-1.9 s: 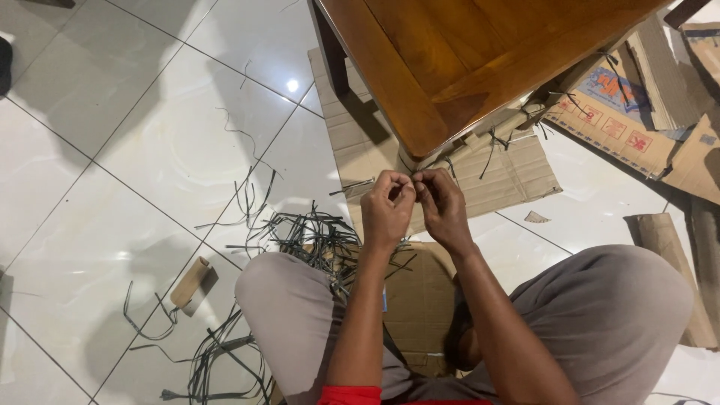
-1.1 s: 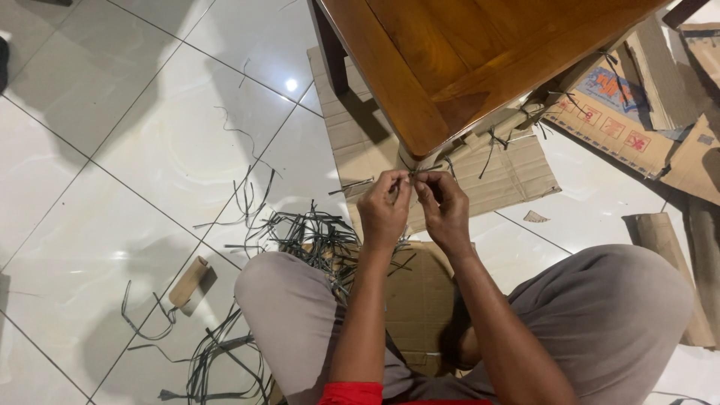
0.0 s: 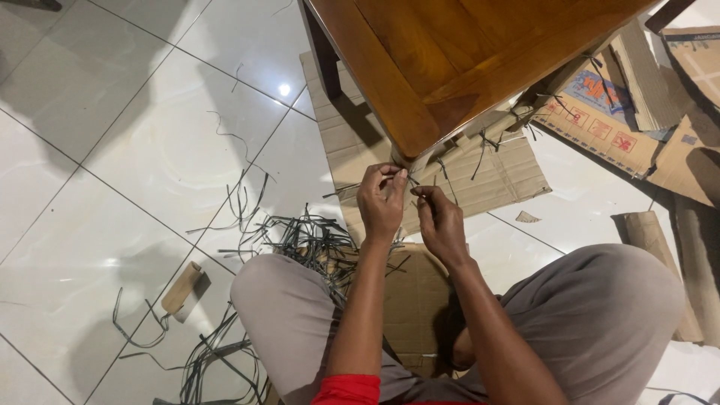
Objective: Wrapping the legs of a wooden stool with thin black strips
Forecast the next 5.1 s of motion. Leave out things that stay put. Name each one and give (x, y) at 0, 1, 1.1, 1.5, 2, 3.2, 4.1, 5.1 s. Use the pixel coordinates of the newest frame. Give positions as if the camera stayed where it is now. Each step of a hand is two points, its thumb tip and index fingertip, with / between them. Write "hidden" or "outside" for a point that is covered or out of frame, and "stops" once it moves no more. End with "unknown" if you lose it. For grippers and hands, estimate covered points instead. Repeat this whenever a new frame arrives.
thin black strip: hidden hidden hidden hidden (396, 229) (387, 222) (365, 215) (399, 226)
left hand: (404, 170)/(400, 170) (399, 169)/(396, 171) (401, 170)/(398, 173) (400, 167)/(396, 172) (382, 229)/(380, 223) (381, 210)/(381, 209) (357, 201)/(354, 202) (378, 215)/(375, 213)
right hand: (423, 201)/(414, 194) (419, 212)/(408, 208) (421, 214)/(410, 208) (431, 205)/(424, 202) (432, 226)/(430, 226) (396, 230)/(389, 227) (393, 266)/(394, 259) (416, 233)/(416, 238)

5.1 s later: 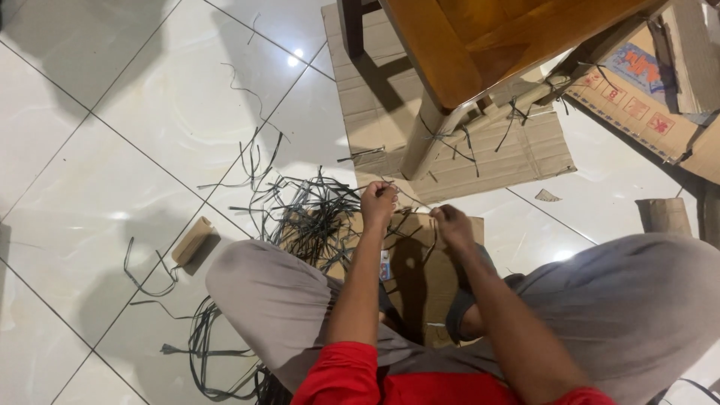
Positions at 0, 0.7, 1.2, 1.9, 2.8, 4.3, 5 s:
thin black strip: (414, 201) (428, 236) (429, 201) (437, 175) (423, 143) (420, 167) (419, 170)
left hand: (393, 189)/(390, 186) (418, 243)/(406, 237) (427, 195)/(422, 196) (410, 166)/(409, 170) (409, 106)/(413, 105) (424, 165)/(422, 165) (417, 174)/(416, 170)
right hand: (432, 209)/(431, 215) (531, 271)/(531, 260) (460, 211)/(458, 212) (471, 188)/(467, 188) (438, 141)/(436, 140) (421, 180)/(419, 184) (429, 164)/(428, 163)

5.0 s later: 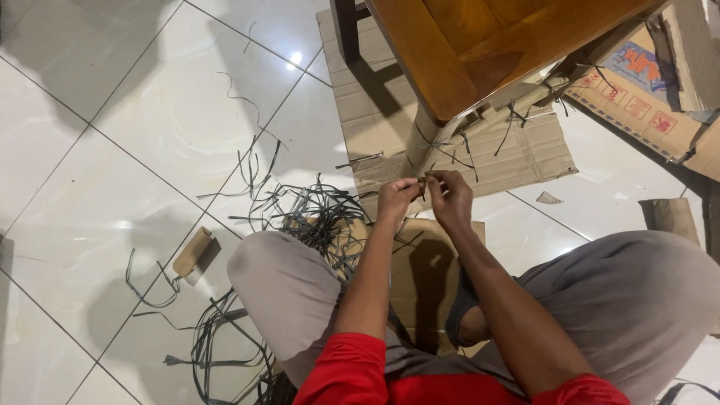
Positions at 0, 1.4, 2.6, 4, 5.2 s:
left hand: (421, 187)/(419, 181) (411, 177)/(414, 175) (415, 182)/(415, 184) (416, 174)/(421, 172) (402, 172)/(402, 173)

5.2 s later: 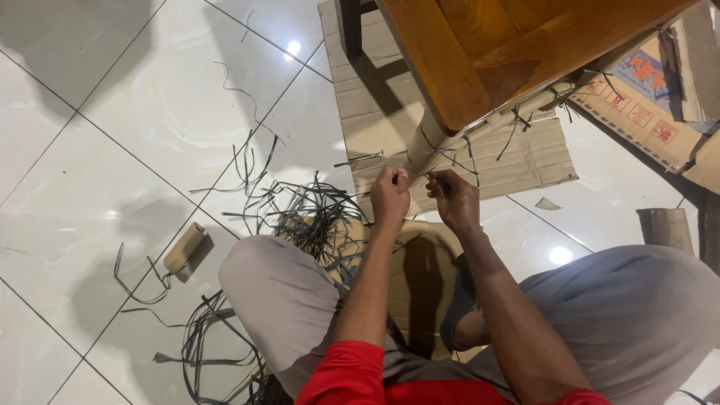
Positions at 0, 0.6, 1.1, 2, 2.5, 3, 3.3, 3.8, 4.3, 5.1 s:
left hand: (402, 175)/(402, 176) (404, 171)/(401, 174) (408, 171)/(407, 175) (403, 166)/(401, 167) (411, 176)/(410, 180) (426, 193)/(424, 197) (416, 184)/(412, 181) (414, 184)/(417, 179) (411, 185)/(416, 180) (397, 174)/(412, 177)
right hand: (432, 182)/(429, 178) (443, 179)/(446, 187) (445, 173)/(445, 180) (458, 162)/(464, 175) (430, 186)/(428, 182) (419, 182)/(420, 184) (423, 181)/(420, 185) (420, 185)/(418, 187) (425, 186)/(423, 181) (425, 181)/(425, 179)

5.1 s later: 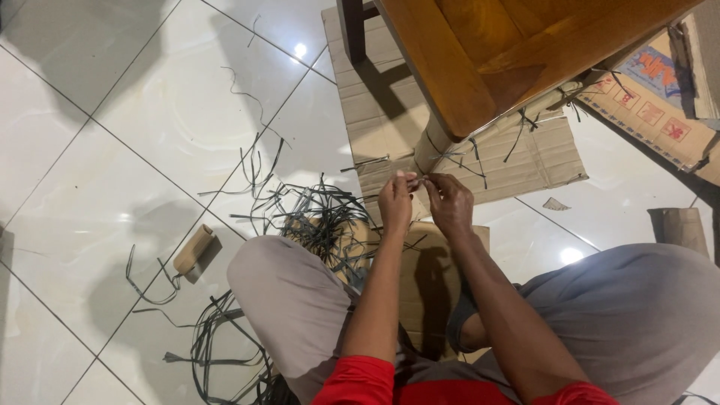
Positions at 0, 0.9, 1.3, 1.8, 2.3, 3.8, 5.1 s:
left hand: (399, 174)/(414, 177) (420, 181)/(418, 183) (418, 182)/(418, 183) (418, 181)/(420, 184) (417, 181)/(418, 184) (416, 185)/(418, 181) (410, 174)/(410, 175)
right hand: (427, 181)/(427, 179) (428, 183)/(428, 181) (428, 182)/(427, 179) (427, 185)/(424, 181) (425, 186)/(423, 182) (422, 184)/(423, 185) (443, 197)/(439, 204)

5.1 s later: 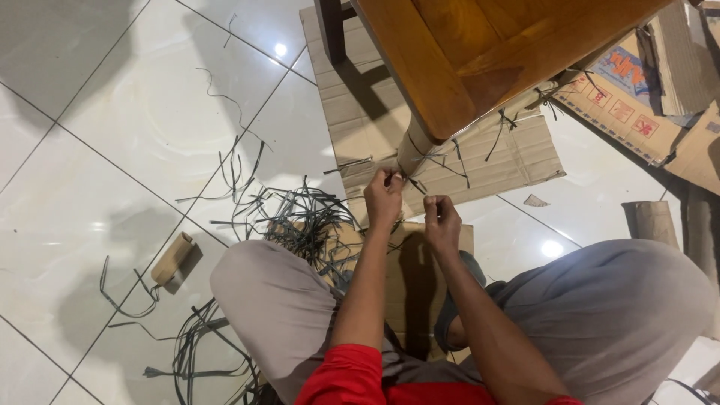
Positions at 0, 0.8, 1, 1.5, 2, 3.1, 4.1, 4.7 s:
thin black strip: hidden (392, 228) (390, 230) (382, 226) (383, 213) (477, 188) (396, 145) (404, 181)
left hand: (397, 176)/(398, 176) (374, 238)/(374, 229) (368, 242)/(370, 237) (364, 201)/(361, 202) (363, 196)/(360, 196) (386, 186)/(380, 183) (402, 137)/(404, 158) (389, 183)/(388, 181)
right hand: (431, 198)/(427, 205) (418, 227)/(416, 231) (413, 230)/(413, 231) (416, 227)/(414, 230) (396, 221)/(387, 224) (480, 219)/(476, 214) (425, 177)/(425, 190) (430, 186)/(431, 186)

